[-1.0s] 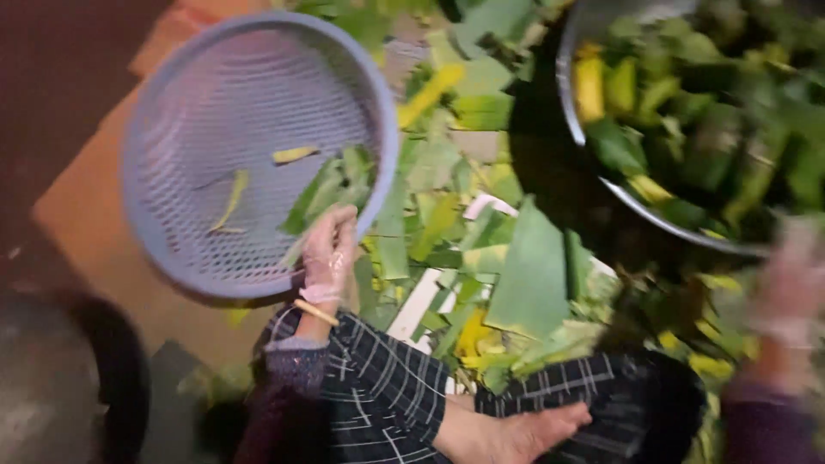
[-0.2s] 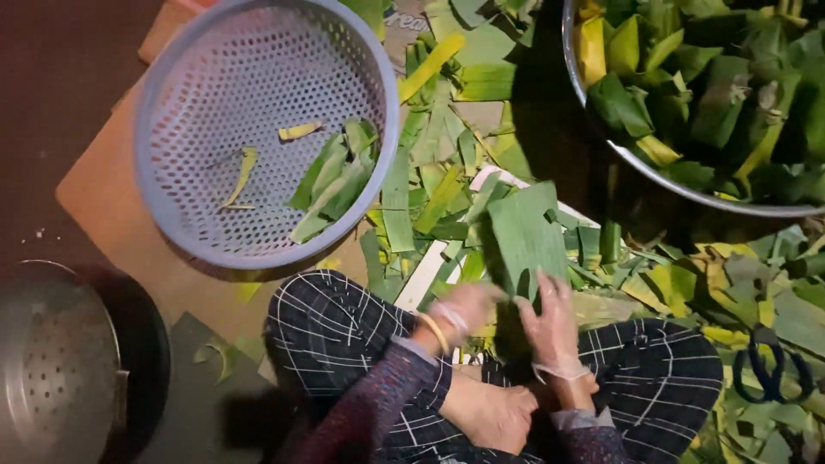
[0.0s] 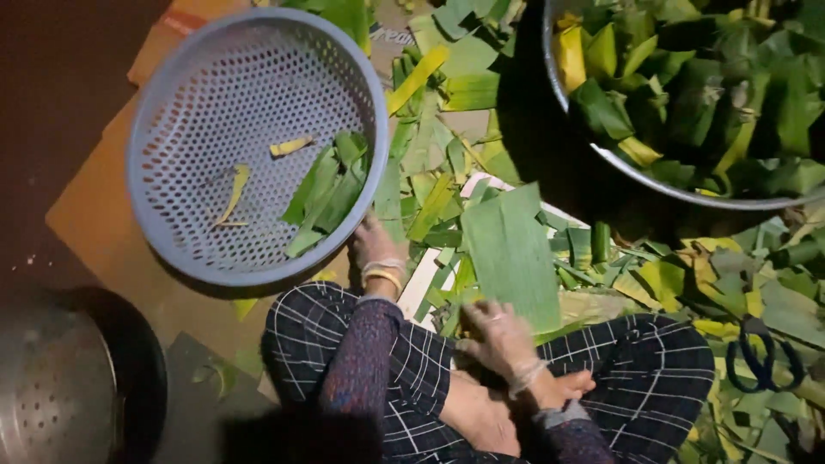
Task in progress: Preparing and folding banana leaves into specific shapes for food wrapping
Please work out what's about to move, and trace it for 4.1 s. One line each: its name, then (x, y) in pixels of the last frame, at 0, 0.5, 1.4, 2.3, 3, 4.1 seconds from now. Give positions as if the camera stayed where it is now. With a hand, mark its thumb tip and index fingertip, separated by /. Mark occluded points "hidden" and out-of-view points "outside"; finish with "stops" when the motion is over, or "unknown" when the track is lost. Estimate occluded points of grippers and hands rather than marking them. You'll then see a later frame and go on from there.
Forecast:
long green banana leaf strip: (389, 204) (583, 301) (668, 260) (654, 247) (637, 272) (637, 272)
rounded pale green leaf piece: hidden hidden hidden (476, 287) (499, 277) (475, 302)
yellow-green leaf piece: hidden hidden (482, 166) (414, 177) (420, 191) (452, 219)
left hand: (405, 247)/(369, 213) (528, 337)/(525, 334) (462, 227)/(466, 195) (394, 198)/(394, 182) (416, 215)/(392, 182) (442, 213)/(431, 204)
right hand: (461, 351)/(464, 310) (549, 308)/(553, 297) (642, 297)/(667, 277) (644, 270)/(688, 251) (505, 296)/(514, 291) (493, 291)/(499, 279)

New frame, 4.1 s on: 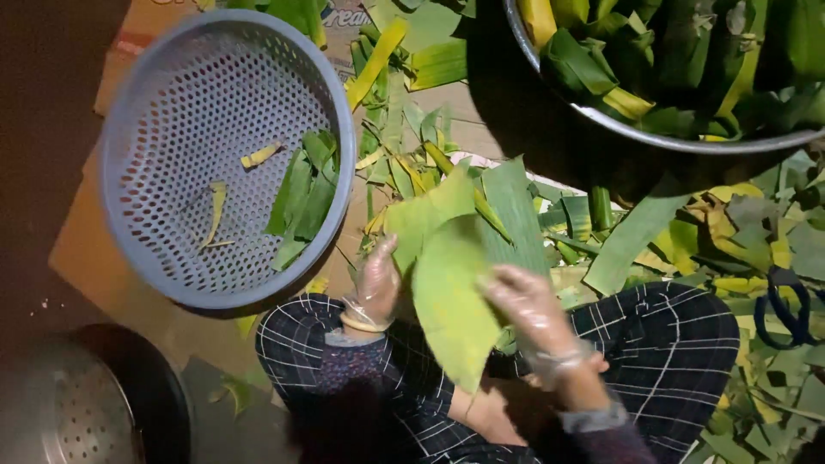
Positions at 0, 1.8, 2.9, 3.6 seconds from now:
rounded pale green leaf piece: (456, 299) (550, 234) (513, 198) (513, 198)
yellow-green leaf piece: (428, 213) (524, 208) hidden hidden
left hand: (407, 213)/(402, 202) (491, 288)/(524, 268) (501, 285)/(506, 270) (277, 177)/(257, 164)
right hand: (479, 281)/(487, 266) (552, 240)/(561, 239) (531, 236)/(540, 201) (569, 236)/(575, 216)

